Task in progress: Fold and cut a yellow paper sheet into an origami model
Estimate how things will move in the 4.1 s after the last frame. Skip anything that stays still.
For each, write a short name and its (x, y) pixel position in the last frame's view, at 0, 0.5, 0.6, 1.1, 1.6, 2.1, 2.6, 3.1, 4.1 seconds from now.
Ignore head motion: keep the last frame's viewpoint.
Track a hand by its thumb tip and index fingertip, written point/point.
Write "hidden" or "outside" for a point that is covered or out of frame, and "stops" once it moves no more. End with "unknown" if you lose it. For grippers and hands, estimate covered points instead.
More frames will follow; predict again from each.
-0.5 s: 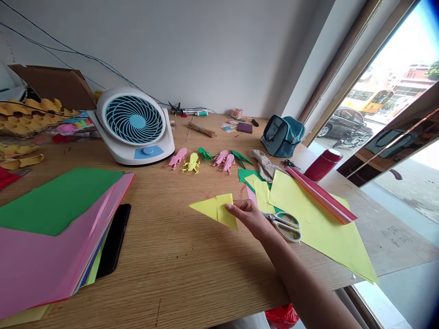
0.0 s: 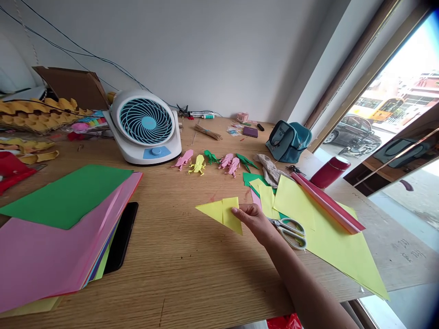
folded yellow origami paper: (224, 213) (225, 210) (225, 210) (221, 213) (216, 215) (210, 218) (209, 232) (205, 242) (200, 224)
right hand: (232, 209)/(232, 226) (234, 206)/(235, 222) (233, 206)/(235, 222) (229, 210)/(229, 226) (222, 214)/(227, 228) (216, 223)/(226, 235) (210, 240)/(227, 246) (209, 244)/(227, 249) (212, 231)/(219, 246)

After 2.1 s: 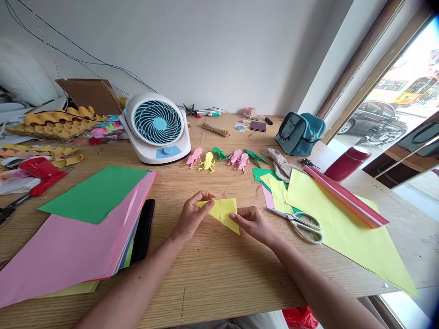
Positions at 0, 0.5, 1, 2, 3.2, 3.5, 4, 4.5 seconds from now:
folded yellow origami paper: (224, 212) (223, 225) (219, 234) (213, 217) (224, 209) (221, 208) (227, 223) (224, 200)
left hand: (215, 201)/(215, 198) (221, 213)/(219, 218) (225, 218)/(224, 224) (215, 203)/(210, 212) (217, 204)/(213, 208) (226, 212)/(222, 209) (224, 222)/(228, 222) (224, 210)/(222, 210)
right hand: (229, 216)/(239, 228) (225, 232)/(241, 238) (224, 237)/(241, 241) (226, 224)/(233, 238) (234, 209)/(236, 211) (232, 210)/(236, 212) (236, 214)/(238, 213) (243, 208)/(240, 204)

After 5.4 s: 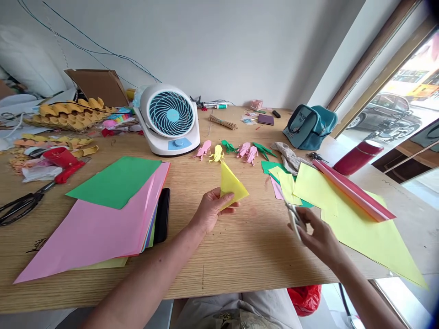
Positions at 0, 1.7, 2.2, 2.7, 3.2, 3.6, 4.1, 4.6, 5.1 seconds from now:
folded yellow origami paper: (231, 185) (250, 222) (251, 226) (250, 230) (250, 232) (249, 232) (249, 232) (246, 228) (229, 196)
white-handled scissors: (294, 218) (285, 228) (290, 255) (287, 253) (284, 254) (285, 254) (282, 254) (287, 220) (300, 202)
left hand: (236, 195)/(236, 194) (250, 210)/(243, 212) (251, 213)/(248, 216) (254, 217)/(249, 222) (252, 218)/(243, 224) (252, 218)/(243, 225) (252, 220)/(239, 225) (251, 215)/(244, 220) (226, 188)/(222, 189)
right hand: (291, 223)/(293, 217) (278, 233)/(277, 232) (279, 261)/(273, 258) (273, 258)/(275, 263) (271, 260)/(280, 266) (272, 256)/(283, 266) (272, 257)/(280, 265) (286, 225)/(293, 231) (301, 208)/(304, 206)

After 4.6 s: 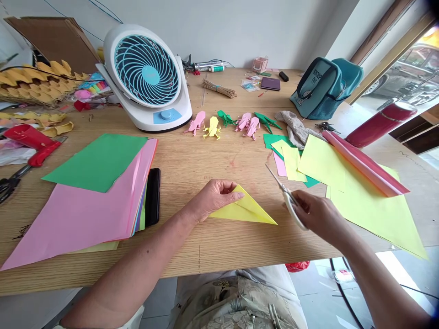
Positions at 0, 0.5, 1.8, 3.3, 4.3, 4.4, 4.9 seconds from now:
folded yellow origami paper: (243, 209) (224, 175) (228, 183) (249, 191) (234, 182) stops
white-handled scissors: (289, 199) (304, 179) (309, 183) stops
left hand: (248, 196)/(241, 200) (220, 166)/(216, 167) (225, 173)/(226, 169) (244, 196)/(238, 193) (232, 174)/(229, 181) stops
right hand: (287, 204)/(295, 209) (305, 185)/(308, 182) (251, 183)/(245, 177) (268, 173)/(267, 173) (259, 170)/(260, 156) (258, 173)/(257, 158) (251, 183)/(247, 171)

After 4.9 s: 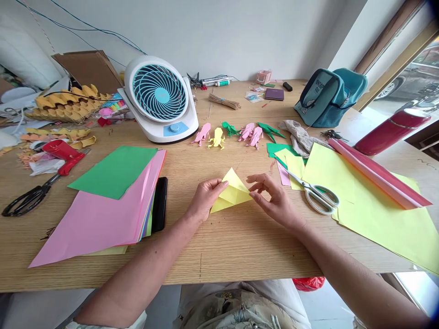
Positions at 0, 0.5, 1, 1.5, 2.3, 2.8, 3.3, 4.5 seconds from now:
folded yellow origami paper: (232, 192) (233, 191) (238, 213) (243, 207) (247, 216) (247, 219) (255, 221) (251, 227)
left hand: (232, 183)/(228, 190) (232, 188)/(228, 188) (234, 200)/(243, 196) (237, 212)/(239, 207) (231, 214)/(237, 213) (247, 225)/(245, 210) (242, 209)/(246, 211) (242, 214)/(247, 214)
right hand: (252, 193)/(248, 181) (246, 199)/(240, 193) (246, 203)/(242, 198) (249, 204)/(243, 196) (244, 214)/(240, 205) (254, 206)/(250, 208) (264, 209)/(257, 209) (264, 227)/(254, 223)

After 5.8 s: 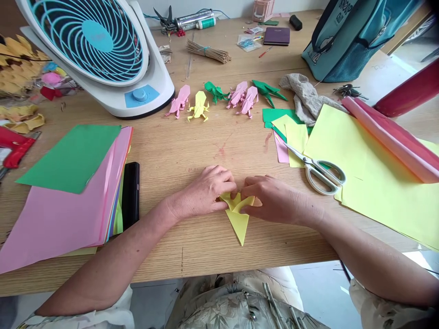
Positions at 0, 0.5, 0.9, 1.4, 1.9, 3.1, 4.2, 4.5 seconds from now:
left hand: (228, 200)/(231, 199) (225, 193)/(225, 194) (224, 193)/(223, 192) (220, 193)/(217, 193) (217, 197)/(216, 199) (211, 196)/(217, 196) (212, 213)/(225, 202) (213, 212)/(226, 198)
right hand: (244, 208)/(244, 207) (242, 217)/(244, 205) (242, 207)/(254, 209) (247, 207)/(258, 212) (247, 207)/(255, 210) (253, 202)/(256, 207) stops

